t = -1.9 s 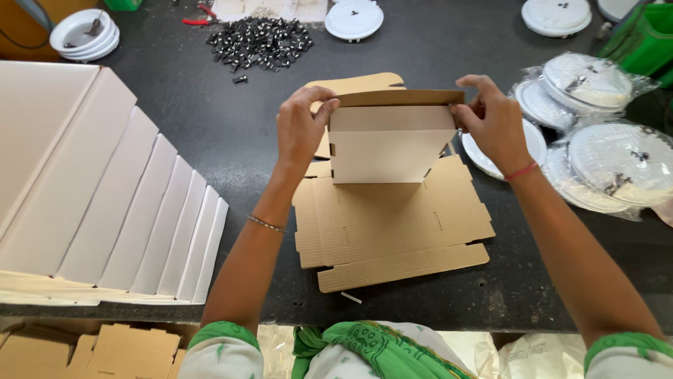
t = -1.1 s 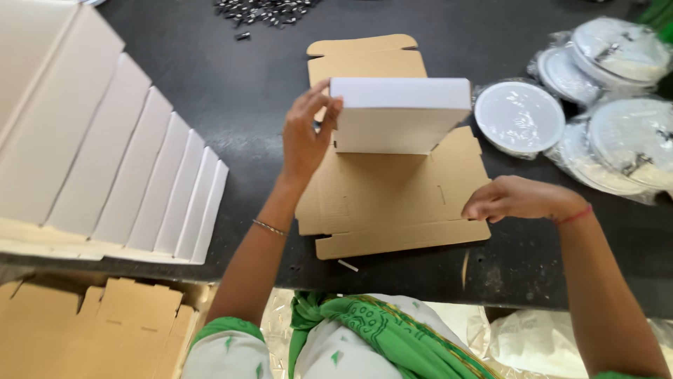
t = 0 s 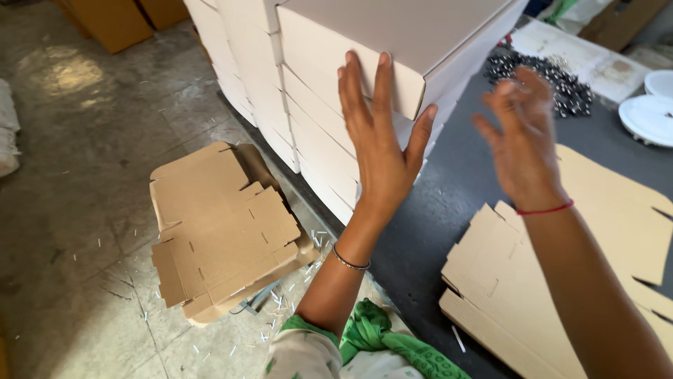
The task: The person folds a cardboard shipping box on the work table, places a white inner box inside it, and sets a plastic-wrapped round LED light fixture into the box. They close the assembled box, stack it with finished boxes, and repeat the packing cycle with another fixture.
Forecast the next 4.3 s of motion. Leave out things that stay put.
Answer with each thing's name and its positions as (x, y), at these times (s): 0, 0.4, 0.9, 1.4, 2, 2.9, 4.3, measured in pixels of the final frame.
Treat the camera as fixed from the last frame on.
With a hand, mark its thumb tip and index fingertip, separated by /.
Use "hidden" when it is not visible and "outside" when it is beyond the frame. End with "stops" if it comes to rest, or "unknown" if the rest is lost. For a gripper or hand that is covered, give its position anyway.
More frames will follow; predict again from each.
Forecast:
white cardboard mailer box: (397, 42) (407, 38) (331, 55) stops
white and brown foldable cardboard box: (594, 258) (594, 258) (594, 258) (561, 286) (586, 291) (597, 300) (582, 278)
left hand: (434, 106)/(383, 63) (404, 94)/(358, 58) (391, 166)/(361, 138) (433, 269)/(436, 253) (442, 251)/(446, 238) (446, 250)/(445, 231) (534, 304)/(520, 293)
right hand: (509, 86)/(521, 70) (506, 33)/(501, 19) (529, 120)/(519, 118) outside (512, 237)/(543, 224) outside (602, 343)/(577, 328)

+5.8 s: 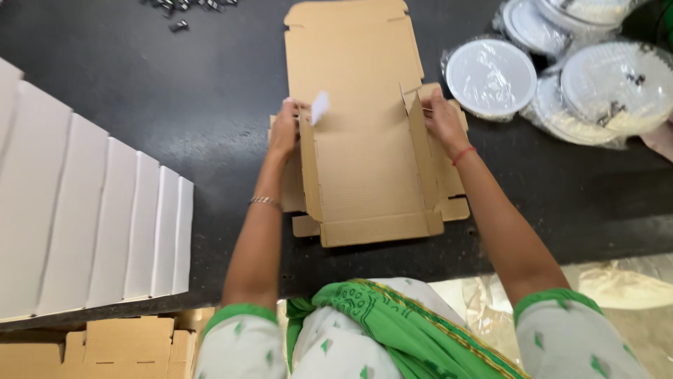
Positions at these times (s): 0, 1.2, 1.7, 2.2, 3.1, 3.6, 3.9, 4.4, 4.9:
white and brown foldable cardboard box: (363, 137) (366, 136) (366, 129) (376, 132) (402, 134) (402, 128) (385, 125) (388, 123) (385, 116)
left hand: (290, 101)/(307, 111) (264, 138)/(278, 122) (286, 103)/(311, 109) (324, 131)/(305, 116) (370, 210)/(362, 196) (398, 191)/(381, 182) (305, 150)/(320, 123) (315, 167)/(325, 157) (396, 193)/(380, 193)
right hand: (433, 95)/(417, 107) (403, 208)/(391, 204) (401, 213)/(389, 207) (386, 222)/(354, 210) (420, 204)/(411, 191) (406, 196)/(417, 194) (409, 203)/(391, 187) (437, 183)/(429, 167) (434, 161)/(417, 161)

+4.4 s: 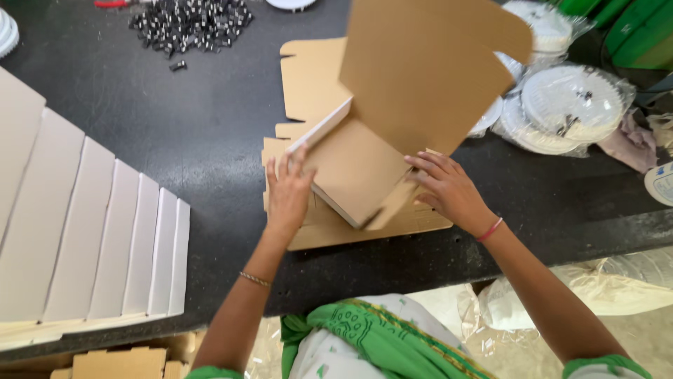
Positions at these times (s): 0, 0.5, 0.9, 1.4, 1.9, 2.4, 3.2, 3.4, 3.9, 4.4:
white and brown foldable cardboard box: (373, 142) (370, 137) (366, 132) (368, 141) (347, 135) (347, 140) (356, 150) (364, 144) (367, 142) (375, 170)
plastic-wrapped round LED light fixture: (486, 116) (486, 116) (486, 116) (486, 116) (486, 116) (492, 71) (402, 174) (373, 170) (369, 186) (369, 186)
left hand: (308, 185)/(316, 176) (385, 206)/(370, 208) (363, 186)/(351, 171) (383, 196)/(369, 196) (399, 193)/(377, 166) (367, 214)/(368, 211) (319, 188)/(307, 175) (329, 183)/(317, 171) (298, 87)/(284, 72) (313, 173)/(319, 150)
right hand: (422, 195)/(413, 180) (418, 176)/(402, 177) (397, 161)/(377, 148) (385, 195)/(389, 180) (408, 150)/(418, 128) (509, 57)/(504, 67) (455, 160)/(443, 163) (415, 164)/(411, 177) (422, 70)/(434, 61) (445, 155)/(428, 140)

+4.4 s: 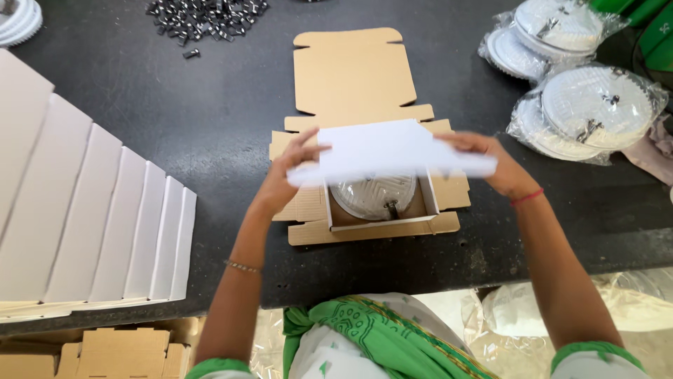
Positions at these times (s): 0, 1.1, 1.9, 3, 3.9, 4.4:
white and brown foldable cardboard box: (381, 168) (373, 107) (375, 102) (378, 182) outside outside
left hand: (317, 168)/(325, 145) (323, 89)/(312, 80) (314, 59)/(309, 59) (321, 221)/(318, 220) outside outside
right hand: (455, 156)/(438, 140) (447, 85)/(448, 63) (448, 64)/(447, 42) (428, 167)/(413, 173) outside outside

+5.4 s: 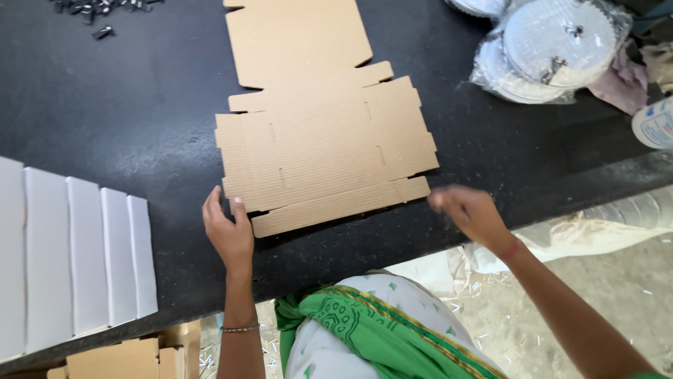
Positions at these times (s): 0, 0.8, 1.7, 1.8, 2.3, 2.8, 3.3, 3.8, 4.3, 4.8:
white and brown foldable cardboard box: (321, 126) (320, 129) (337, 119) (336, 116) (338, 110) (337, 125) (337, 130) (327, 127) (332, 123) (334, 119)
left hand: (236, 200)/(217, 188) (243, 200)/(222, 189) (366, 195)/(340, 166) (362, 187)/(338, 161) (291, 109)/(281, 104) (314, 123)/(303, 111) (261, 77)/(281, 106) (347, 256)/(335, 228) (333, 217)/(320, 189) (265, 94)/(283, 97)
right hand: (436, 200)/(432, 196) (434, 147)/(437, 135) (356, 175)/(364, 149) (360, 164)/(363, 151) (377, 91)/(385, 76) (360, 112)/(362, 97) (395, 57)/(376, 85) (395, 235)/(398, 219) (381, 214)/(364, 202) (386, 207)/(372, 205)

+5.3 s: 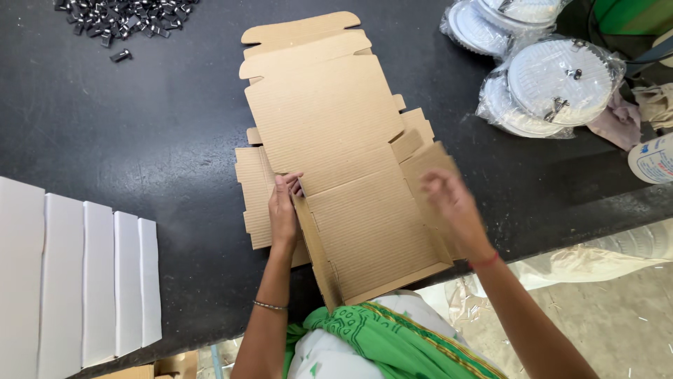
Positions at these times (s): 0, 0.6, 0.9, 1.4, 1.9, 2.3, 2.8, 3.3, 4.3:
white and brown foldable cardboard box: (352, 189) (357, 189) (357, 186) (350, 152) (338, 148) (363, 136) (359, 138) (348, 130) (346, 139)
left hand: (274, 177)/(299, 171) (274, 187)/(307, 186) (280, 191)/(293, 187) (315, 172)/(274, 156) (313, 175)/(273, 171) (385, 205)/(364, 174) (312, 175)/(316, 161) (359, 196)/(357, 195) (364, 231)/(346, 220)
right hand: (436, 187)/(428, 179) (412, 155)/(405, 149) (417, 278)/(408, 271) (385, 224)/(371, 219) (349, 231)/(348, 213) (396, 199)/(397, 192) (363, 228)/(365, 205) (435, 194)/(415, 176) (404, 188)/(387, 177)

